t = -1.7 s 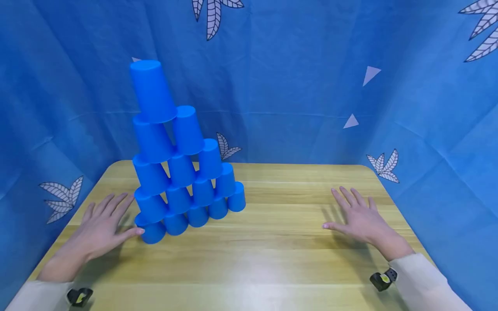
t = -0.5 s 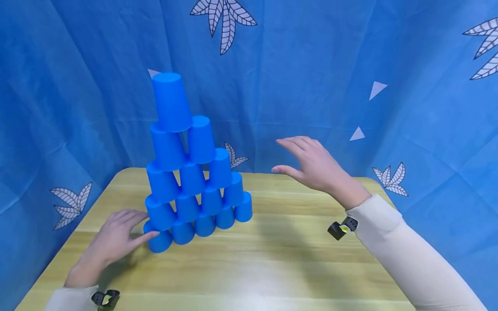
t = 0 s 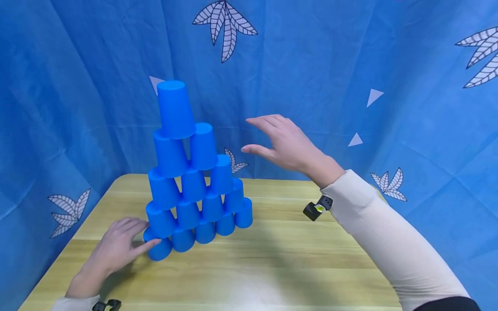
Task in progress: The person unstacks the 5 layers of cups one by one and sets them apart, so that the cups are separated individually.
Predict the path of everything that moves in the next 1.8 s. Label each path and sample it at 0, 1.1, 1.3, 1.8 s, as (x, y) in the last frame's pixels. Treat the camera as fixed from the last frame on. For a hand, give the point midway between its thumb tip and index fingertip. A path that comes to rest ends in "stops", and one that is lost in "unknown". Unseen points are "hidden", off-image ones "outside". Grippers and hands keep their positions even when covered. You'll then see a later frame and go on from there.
blue plastic cup: (177, 110) (177, 110) (175, 107) (199, 102)
right hand: (247, 136) (176, 91) (168, 87) (196, 82)

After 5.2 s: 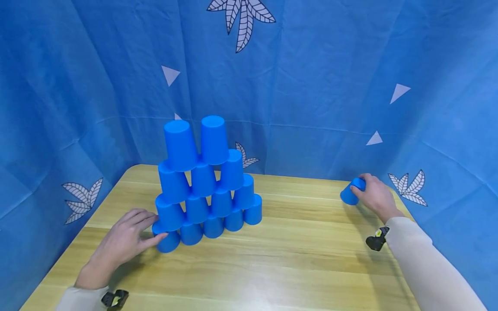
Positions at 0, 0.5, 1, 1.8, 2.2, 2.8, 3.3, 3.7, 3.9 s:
blue plastic cup: (214, 140) (214, 140) (214, 140) (214, 140) (214, 140) (214, 140) (216, 140) (237, 136) (251, 135)
right hand: (355, 182) (353, 176) (336, 171) (306, 153) (279, 138) (228, 125) (208, 123) (233, 119) (247, 119)

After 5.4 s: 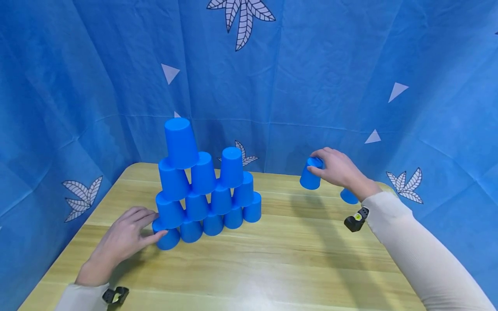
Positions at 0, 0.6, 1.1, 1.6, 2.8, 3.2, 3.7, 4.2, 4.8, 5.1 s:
blue plastic cup: (312, 174) (326, 181) (333, 186) (336, 186) stops
right hand: (311, 163) (325, 170) (333, 175) (337, 176) (317, 164) (299, 153) (268, 137) (237, 130) (192, 127) (177, 126)

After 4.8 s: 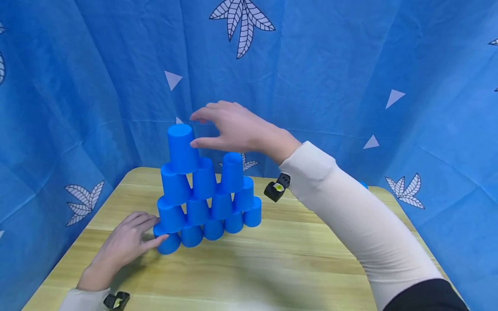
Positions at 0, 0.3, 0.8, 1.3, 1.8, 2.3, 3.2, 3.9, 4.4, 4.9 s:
blue plastic cup: (183, 149) (183, 149) (191, 146) (220, 141) (262, 142) (284, 157) (301, 179) (310, 185) (315, 186) (316, 187)
right hand: (194, 133) (179, 132) (187, 130) (219, 126) (260, 130) (284, 148) (301, 171) (311, 178) (315, 180) (317, 181)

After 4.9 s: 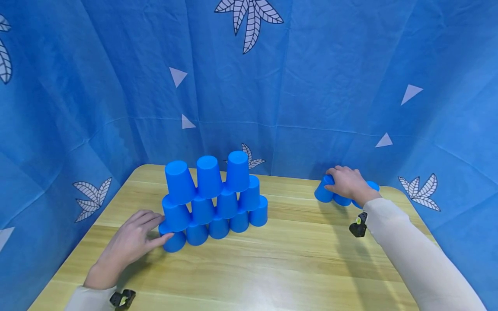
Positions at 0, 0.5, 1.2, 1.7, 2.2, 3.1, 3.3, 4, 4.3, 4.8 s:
blue plastic cup: (237, 171) (237, 171) (237, 171) (237, 171) (237, 171) (244, 169) (253, 167) (287, 171) (294, 175) (302, 181)
right hand: (326, 180) (326, 176) (302, 161) (271, 158) (241, 160) (240, 158) (249, 157) (284, 161) (291, 166) (300, 172)

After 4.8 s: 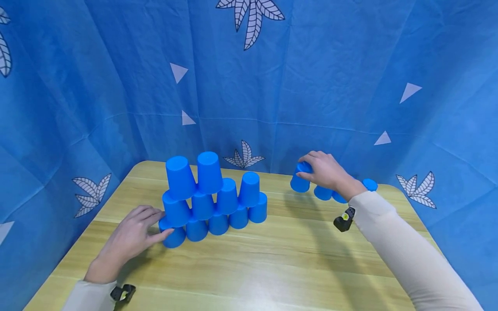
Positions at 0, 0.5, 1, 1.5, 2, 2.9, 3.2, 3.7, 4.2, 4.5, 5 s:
blue plastic cup: (209, 173) (209, 173) (209, 173) (209, 173) (209, 173) (209, 173) (209, 173) (209, 173) (209, 173) (210, 173) (221, 165)
right hand: (299, 169) (303, 171) (306, 174) (306, 174) (305, 173) (285, 165) (269, 162) (231, 159) (207, 163) (205, 163) (217, 154)

